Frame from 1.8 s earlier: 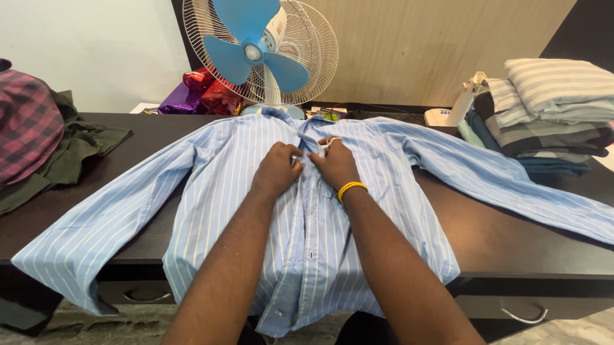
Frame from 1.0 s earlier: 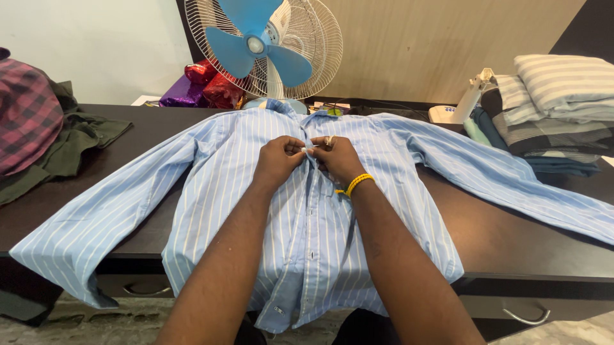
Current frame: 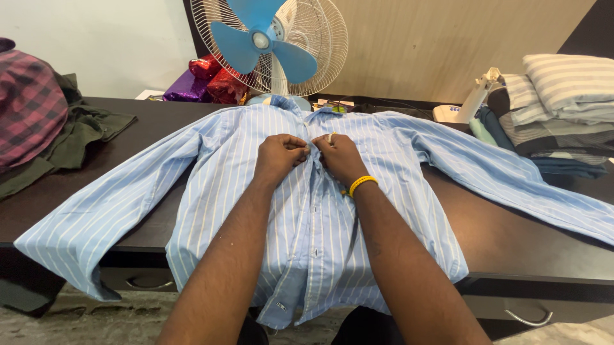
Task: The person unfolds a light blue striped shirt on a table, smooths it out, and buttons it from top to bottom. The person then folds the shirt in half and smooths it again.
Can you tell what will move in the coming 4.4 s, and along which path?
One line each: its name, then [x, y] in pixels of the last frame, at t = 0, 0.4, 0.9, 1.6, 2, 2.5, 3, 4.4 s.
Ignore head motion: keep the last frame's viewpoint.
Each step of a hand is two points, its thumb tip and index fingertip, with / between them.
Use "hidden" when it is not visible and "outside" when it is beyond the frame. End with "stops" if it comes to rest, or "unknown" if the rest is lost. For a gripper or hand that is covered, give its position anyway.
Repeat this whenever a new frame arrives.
left hand: [306, 151]/[305, 147] [309, 144]/[305, 150] [304, 146]/[296, 139] [303, 148]/[298, 135] [299, 148]/[296, 137] [298, 146]/[294, 134] [297, 145]/[297, 134] [286, 144]/[278, 125]
right hand: [317, 144]/[312, 146] [312, 155]/[314, 148] [310, 153]/[313, 143] [308, 154]/[314, 149] [307, 155]/[312, 149] [303, 151]/[306, 143] [305, 148]/[307, 141] [326, 141]/[345, 119]

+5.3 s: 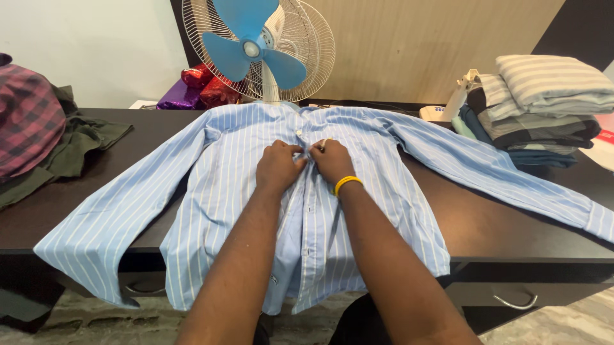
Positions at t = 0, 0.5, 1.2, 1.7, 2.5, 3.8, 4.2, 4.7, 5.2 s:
left hand: [305, 162]/[300, 152] [310, 157]/[307, 153] [306, 154]/[306, 149] [303, 153]/[303, 149] [304, 152]/[304, 148] [297, 147]/[293, 138] [296, 147]/[285, 137] [297, 146]/[289, 141] [291, 158]/[290, 151]
right hand: [310, 149]/[313, 151] [312, 143]/[317, 142] [310, 148]/[313, 149] [313, 147]/[306, 150] [306, 151]/[306, 151] [302, 153]/[306, 143] [303, 152]/[304, 146] [308, 150]/[306, 144] [302, 169]/[311, 150]

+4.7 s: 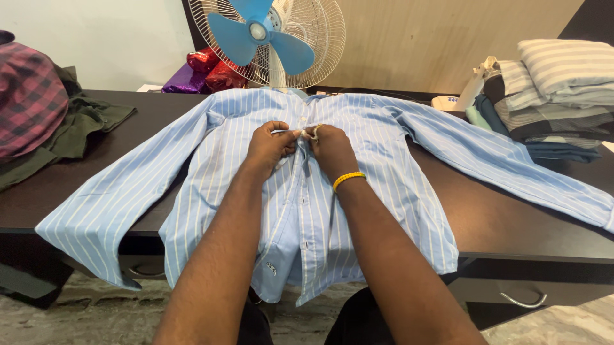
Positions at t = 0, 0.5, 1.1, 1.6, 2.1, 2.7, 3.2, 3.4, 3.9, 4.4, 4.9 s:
left hand: [297, 133]/[289, 128] [292, 146]/[290, 138] [310, 180]/[306, 168] [315, 186]/[311, 175] [308, 192]/[313, 183] [322, 177]/[311, 168] [309, 172]/[307, 175] [307, 176]/[306, 173] [306, 173]/[307, 168] [309, 174]/[307, 171] [304, 172]/[305, 166]
right hand: [309, 137]/[307, 131] [303, 158]/[313, 137] [324, 164]/[314, 148] [331, 178]/[332, 162] [328, 174]/[317, 165] [332, 169]/[339, 164] [318, 168]/[325, 171] [312, 164]/[320, 163] [315, 168]/[320, 165] [313, 169]/[316, 168] [312, 172]/[310, 171]

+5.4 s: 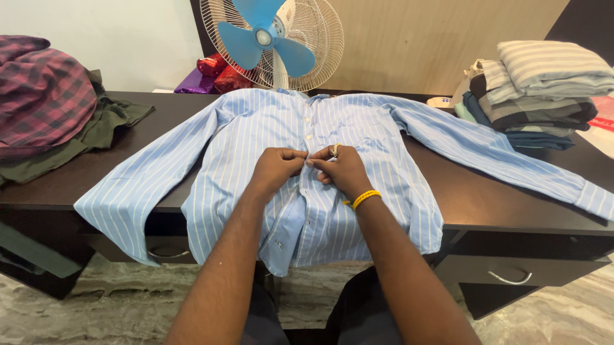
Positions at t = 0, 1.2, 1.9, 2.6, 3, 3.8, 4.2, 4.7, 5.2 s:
light blue striped shirt: [311, 170] [307, 171] [307, 173] [308, 167] [306, 158] stops
left hand: [304, 160]/[307, 156] [301, 153]/[302, 151] [296, 152]/[289, 149] [287, 159]/[275, 140] [287, 141]/[275, 126] [293, 149]/[296, 146] [303, 153]/[302, 145] [306, 148]/[304, 140] [317, 167]/[312, 158]
right hand: [310, 162]/[313, 161] [306, 163]/[309, 155] [306, 163]/[304, 159] [334, 156]/[346, 139] [332, 137]/[342, 122] [300, 145]/[314, 136] [318, 153]/[315, 148] [323, 144]/[321, 143] [323, 153]/[319, 142]

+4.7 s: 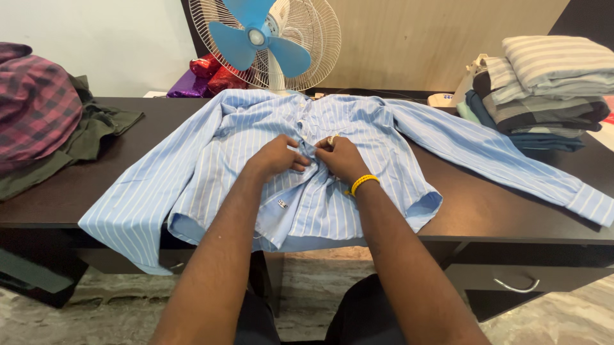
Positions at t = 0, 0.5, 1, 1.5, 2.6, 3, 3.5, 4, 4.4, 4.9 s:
left hand: [301, 155]/[299, 147] [312, 176]/[307, 166] [304, 155]/[300, 154] [301, 152]/[300, 146] [303, 155]/[304, 146] [300, 151]/[300, 149] [298, 151]/[300, 149] [293, 146]/[294, 148] [292, 148]/[289, 143] [297, 150]/[297, 145]
right hand: [318, 152]/[316, 150] [318, 161]/[314, 149] [314, 155]/[323, 154] [308, 147]/[310, 150] [310, 151]/[308, 150] [313, 148]/[305, 146] [305, 150]/[306, 149] [299, 156]/[303, 149] [297, 154]/[298, 145] [310, 148]/[311, 147]

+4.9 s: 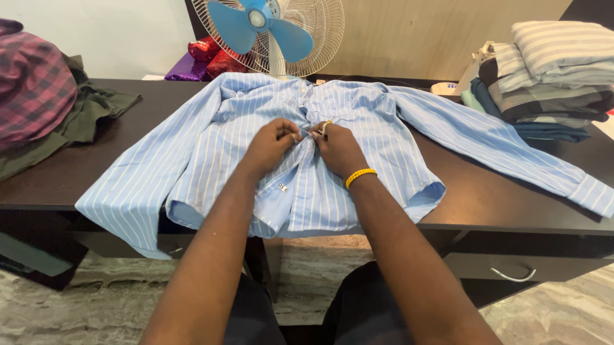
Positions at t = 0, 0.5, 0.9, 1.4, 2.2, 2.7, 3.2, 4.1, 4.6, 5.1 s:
light blue striped shirt: [305, 151] [311, 155] [309, 142] [306, 141] stops
left hand: [298, 137]/[298, 132] [274, 157]/[266, 135] [272, 138]/[265, 118] [290, 150]/[294, 145] [318, 151]/[314, 143] [315, 145]/[311, 136] [311, 143]/[309, 133] [313, 138]/[309, 134] [310, 141]/[308, 133] [312, 132]/[311, 128]
right hand: [312, 135]/[313, 134] [338, 147]/[346, 130] [334, 129]/[342, 113] [314, 138]/[309, 135] [320, 138]/[323, 129] [322, 136]/[322, 132] [315, 133]/[318, 134] [315, 136]/[317, 136] [317, 131]/[313, 134] [321, 127]/[317, 127]

